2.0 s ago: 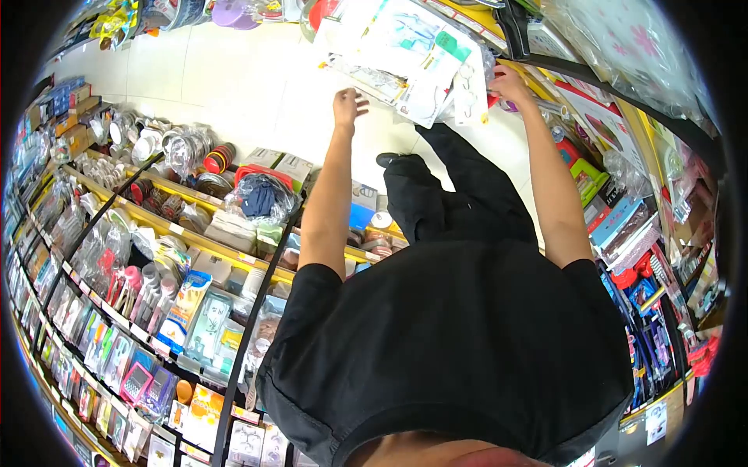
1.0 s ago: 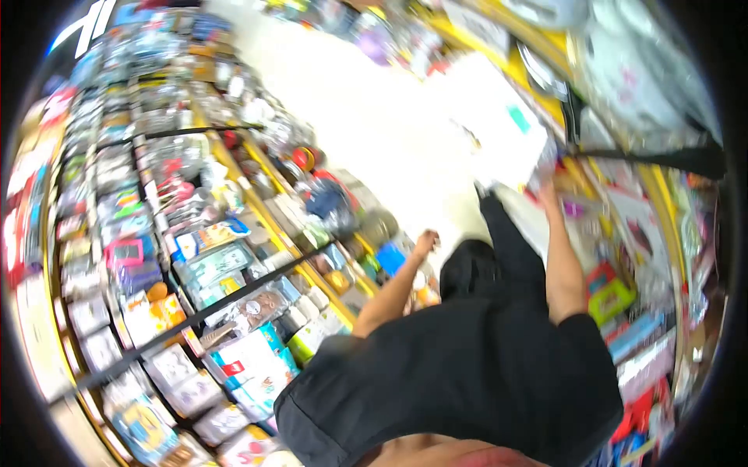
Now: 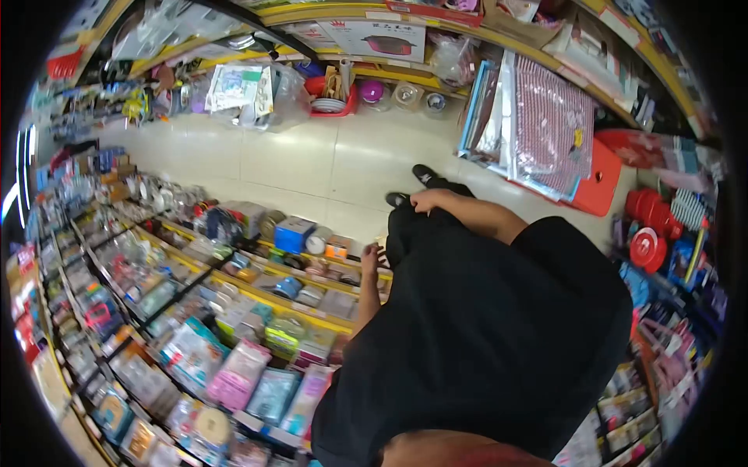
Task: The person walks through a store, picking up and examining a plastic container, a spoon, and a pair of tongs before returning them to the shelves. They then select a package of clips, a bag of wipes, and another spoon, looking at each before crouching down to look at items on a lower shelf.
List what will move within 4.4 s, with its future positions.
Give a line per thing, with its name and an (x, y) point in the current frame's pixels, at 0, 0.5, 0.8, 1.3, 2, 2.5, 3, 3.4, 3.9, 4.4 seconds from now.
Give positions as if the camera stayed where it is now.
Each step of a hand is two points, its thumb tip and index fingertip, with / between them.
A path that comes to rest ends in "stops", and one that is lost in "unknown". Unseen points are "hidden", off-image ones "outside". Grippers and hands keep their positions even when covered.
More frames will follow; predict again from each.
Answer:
left hand: (376, 246)/(378, 245) (458, 283)/(456, 279) (538, 308)/(537, 305) (580, 287)/(579, 285) (580, 262)/(580, 264) (573, 255)/(571, 256) (572, 253)/(568, 252) (571, 252)/(566, 250) (570, 249)/(568, 249) (565, 249)/(564, 248)
right hand: (418, 211)/(416, 206) (487, 231)/(482, 226) (541, 257)/(536, 254) (503, 252)/(499, 249) (531, 262)/(529, 260) (577, 277)/(576, 280) (607, 259)/(603, 256) (597, 266)/(593, 265) (574, 252)/(571, 252) (573, 252)/(570, 253)

